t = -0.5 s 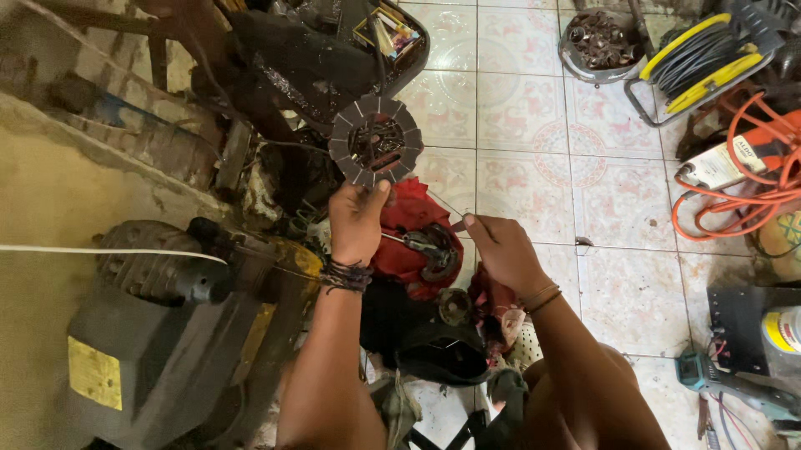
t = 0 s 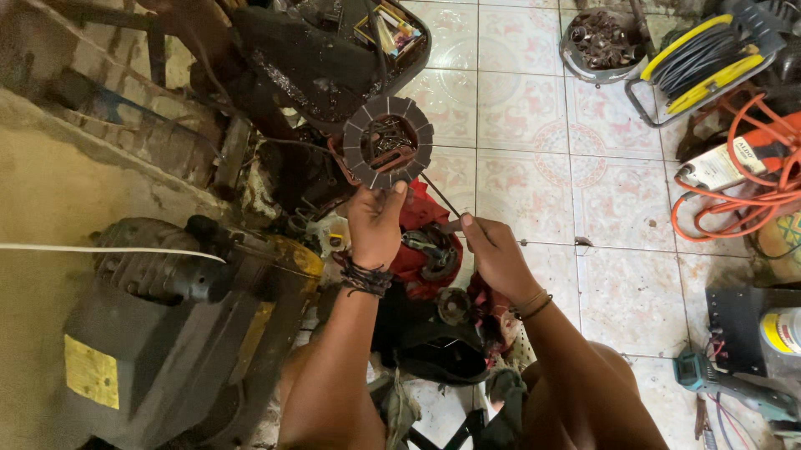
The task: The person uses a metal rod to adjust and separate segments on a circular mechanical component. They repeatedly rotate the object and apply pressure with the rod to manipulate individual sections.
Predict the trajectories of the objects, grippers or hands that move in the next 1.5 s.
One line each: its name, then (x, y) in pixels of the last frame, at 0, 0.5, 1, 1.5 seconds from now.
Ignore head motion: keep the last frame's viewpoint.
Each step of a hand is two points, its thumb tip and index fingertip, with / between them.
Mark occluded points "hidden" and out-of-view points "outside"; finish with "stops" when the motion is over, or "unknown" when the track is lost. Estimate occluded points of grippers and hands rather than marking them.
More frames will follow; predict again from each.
segmented gray metal ring: (387, 143) (381, 144) (393, 153) (372, 149)
left hand: (398, 181)/(408, 180) (397, 189)/(404, 181) (410, 199)/(420, 198) (392, 190)/(397, 181)
right hand: (466, 212)/(457, 250) (463, 211)/(455, 249) (467, 209)/(456, 249) (462, 224)/(447, 234)

